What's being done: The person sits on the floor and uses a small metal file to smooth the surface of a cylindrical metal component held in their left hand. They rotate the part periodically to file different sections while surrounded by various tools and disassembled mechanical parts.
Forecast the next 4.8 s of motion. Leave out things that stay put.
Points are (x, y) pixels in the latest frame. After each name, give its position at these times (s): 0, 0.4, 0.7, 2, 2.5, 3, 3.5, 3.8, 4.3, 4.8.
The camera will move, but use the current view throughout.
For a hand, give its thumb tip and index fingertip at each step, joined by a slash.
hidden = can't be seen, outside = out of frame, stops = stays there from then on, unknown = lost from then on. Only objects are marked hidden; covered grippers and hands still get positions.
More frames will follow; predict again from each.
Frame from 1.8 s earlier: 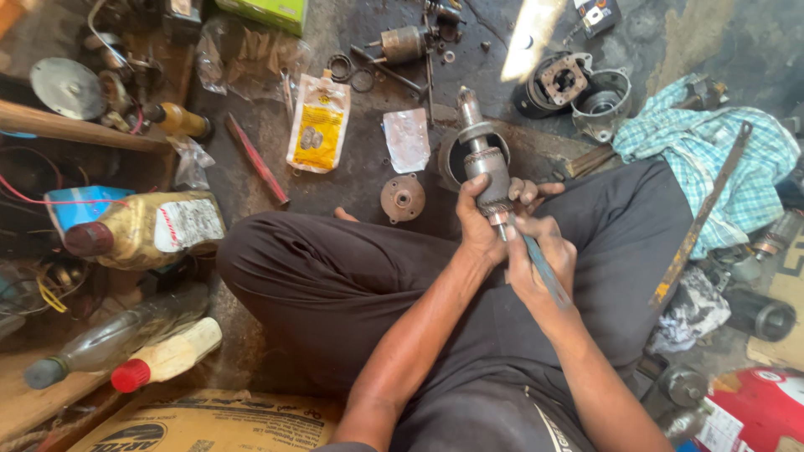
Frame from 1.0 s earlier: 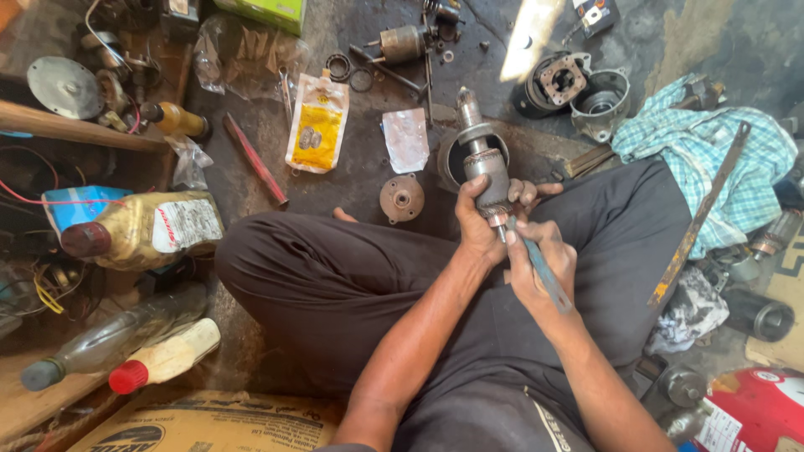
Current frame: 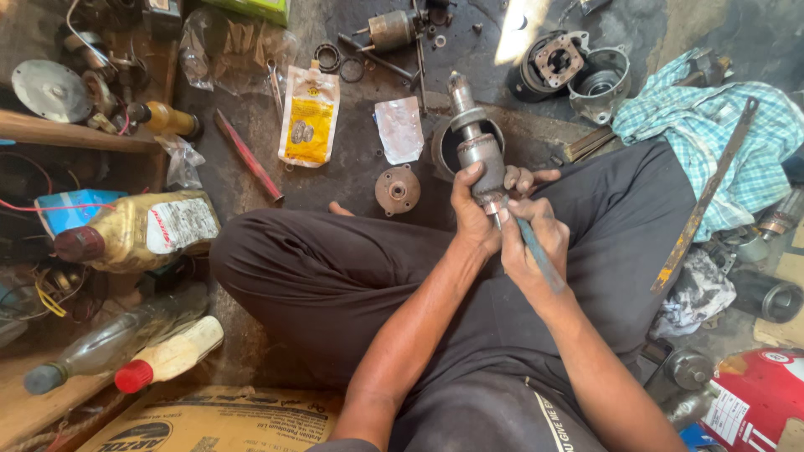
small flat blue-grey metal file: (538, 251) (537, 256) (604, 255) (546, 258) (537, 259) (530, 257) (531, 268) (529, 258) (534, 262) (542, 260)
left hand: (477, 170)/(509, 193) (476, 167)/(511, 190) (467, 163)/(512, 174) (484, 166)/(512, 183) stops
right hand: (506, 219)/(517, 217) (508, 220)/(518, 215) (560, 233)/(565, 223) (517, 226)/(526, 215) (512, 222)/(517, 215) (510, 219)/(515, 212) (509, 223)/(516, 214) (506, 214)/(513, 204) (508, 224)/(512, 214) (516, 227)/(526, 220)

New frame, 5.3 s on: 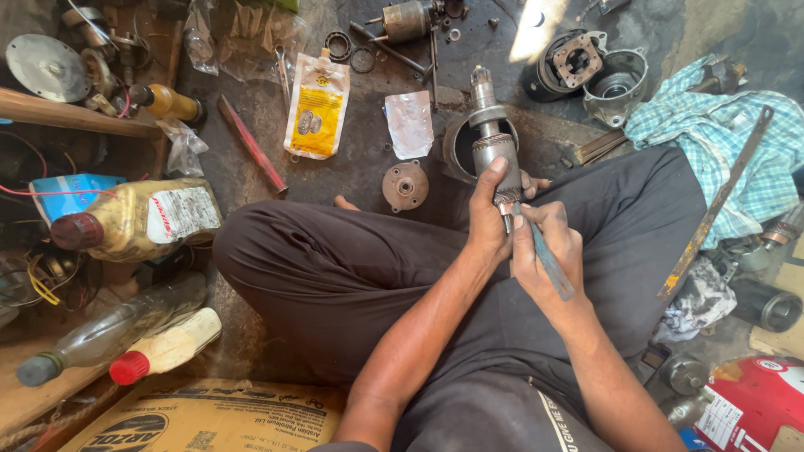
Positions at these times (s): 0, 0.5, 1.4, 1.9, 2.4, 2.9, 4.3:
small flat blue-grey metal file: (546, 256) (545, 258) (539, 264) (613, 268) (549, 260) (539, 259) (549, 264)
right hand: (519, 217)/(527, 214) (518, 217)/(528, 214) (514, 220)/(526, 216) (567, 231)/(580, 223) (522, 227)/(528, 219) (514, 219)/(523, 211) (517, 228)/(530, 223)

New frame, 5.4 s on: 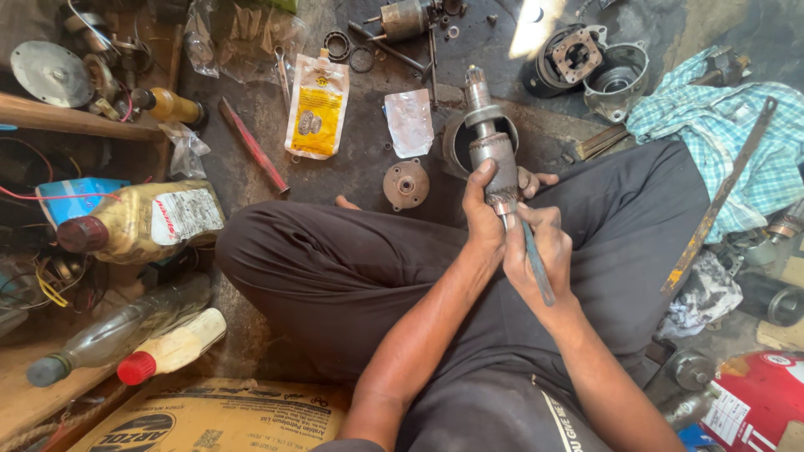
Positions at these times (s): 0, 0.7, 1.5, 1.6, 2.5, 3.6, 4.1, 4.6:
small flat blue-grey metal file: (535, 261) (537, 265) (547, 257) (544, 256) (545, 255) (555, 263) (549, 256) (551, 256)
right hand: (511, 219)/(525, 218) (511, 222)/(527, 218) (514, 223)/(527, 216) (513, 222)/(527, 216) (513, 214)/(528, 211) (520, 230)/(531, 225) stops

